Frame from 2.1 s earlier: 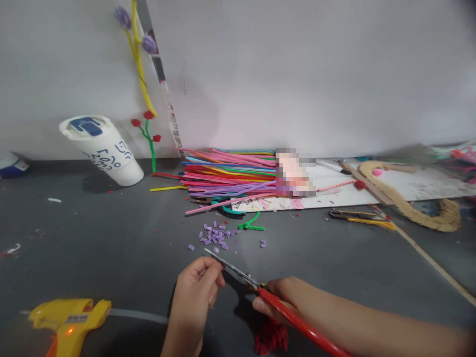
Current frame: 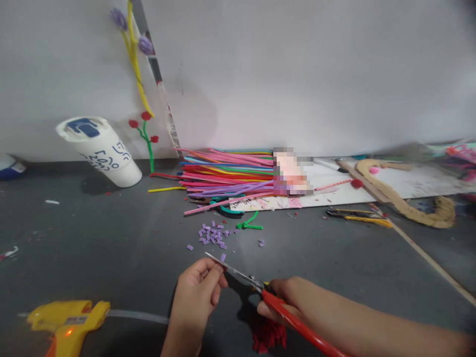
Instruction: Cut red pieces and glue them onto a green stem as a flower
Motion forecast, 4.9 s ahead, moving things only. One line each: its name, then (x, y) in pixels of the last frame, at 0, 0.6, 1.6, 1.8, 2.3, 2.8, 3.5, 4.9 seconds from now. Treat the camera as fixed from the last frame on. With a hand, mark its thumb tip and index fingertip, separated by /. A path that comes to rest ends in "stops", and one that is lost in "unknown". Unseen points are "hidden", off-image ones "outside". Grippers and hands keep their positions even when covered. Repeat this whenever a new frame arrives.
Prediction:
left hand: (225, 262)/(224, 282) (226, 265)/(225, 284) (220, 261)/(222, 275) (222, 260)/(223, 271) (222, 262)/(223, 279) (224, 261)/(223, 275) (222, 264)/(225, 278) (221, 262)/(221, 274)
right hand: (257, 304)/(268, 327) (255, 305)/(266, 325) (259, 305)/(279, 314) (258, 301)/(279, 312) (256, 307)/(279, 319) (254, 303)/(274, 324) (261, 310)/(278, 323) (253, 302)/(269, 324)

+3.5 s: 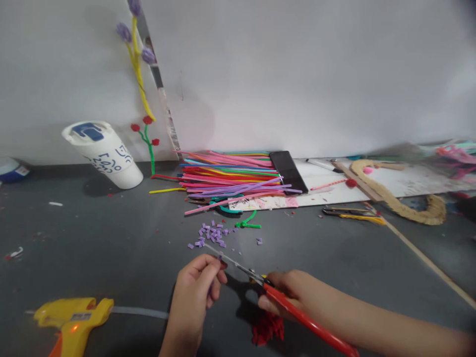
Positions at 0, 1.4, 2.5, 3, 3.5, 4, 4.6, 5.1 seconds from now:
right hand: (259, 303)/(275, 316) (252, 296)/(267, 317) (256, 301)/(276, 315) (254, 299)/(272, 318) (250, 300)/(267, 322) (257, 304)/(272, 320) (256, 300)/(275, 316) (254, 299)/(272, 320)

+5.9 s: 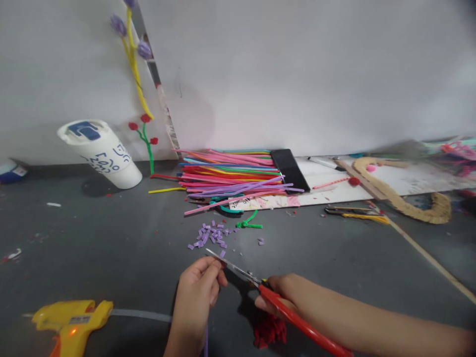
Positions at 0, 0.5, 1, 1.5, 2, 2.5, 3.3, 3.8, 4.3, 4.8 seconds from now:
right hand: (255, 299)/(267, 317) (257, 300)/(275, 317) (258, 299)/(275, 316) (255, 301)/(273, 319) (254, 300)/(275, 319) (251, 299)/(266, 320) (259, 299)/(277, 318) (258, 301)/(277, 319) (257, 302)/(271, 322) (257, 302)/(268, 322)

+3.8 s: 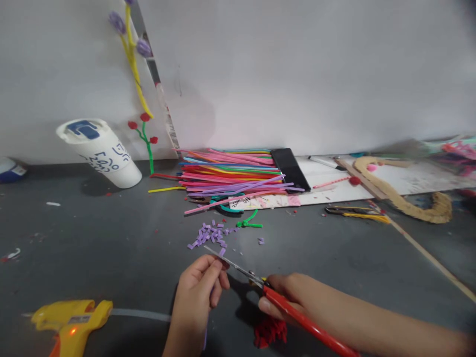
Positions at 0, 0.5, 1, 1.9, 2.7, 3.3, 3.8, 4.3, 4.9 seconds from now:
right hand: (258, 301)/(278, 319) (257, 302)/(272, 322) (257, 302)/(269, 322) (260, 302)/(277, 315) (259, 303)/(274, 321) (257, 295)/(275, 314) (260, 299)/(275, 314) (260, 306)/(273, 321) (257, 303)/(269, 326)

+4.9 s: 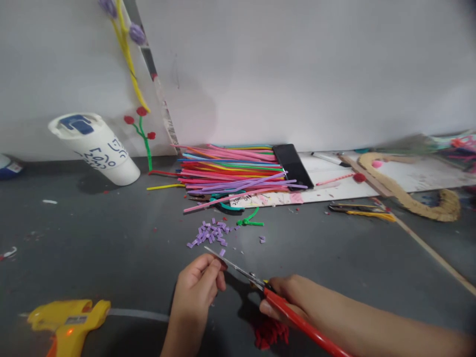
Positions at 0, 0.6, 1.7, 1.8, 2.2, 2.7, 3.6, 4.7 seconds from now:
right hand: (259, 304)/(271, 328) (262, 301)/(276, 316) (261, 306)/(276, 325) (261, 304)/(277, 323) (259, 305)/(270, 328) (258, 291)/(277, 312) (262, 307)/(276, 322) (261, 299)/(277, 317)

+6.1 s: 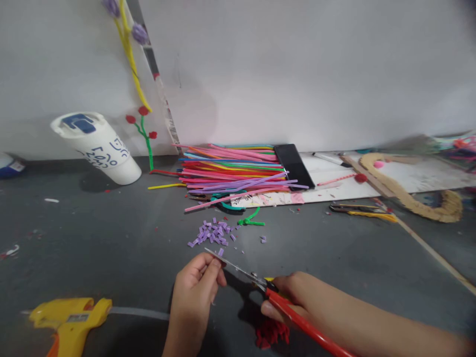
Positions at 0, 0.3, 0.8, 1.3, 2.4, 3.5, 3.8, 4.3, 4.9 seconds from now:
left hand: (224, 258)/(221, 277) (221, 257)/(223, 269) (221, 257)/(222, 271) (221, 256)/(222, 272) (221, 257)/(221, 274) (223, 256)/(222, 269) stops

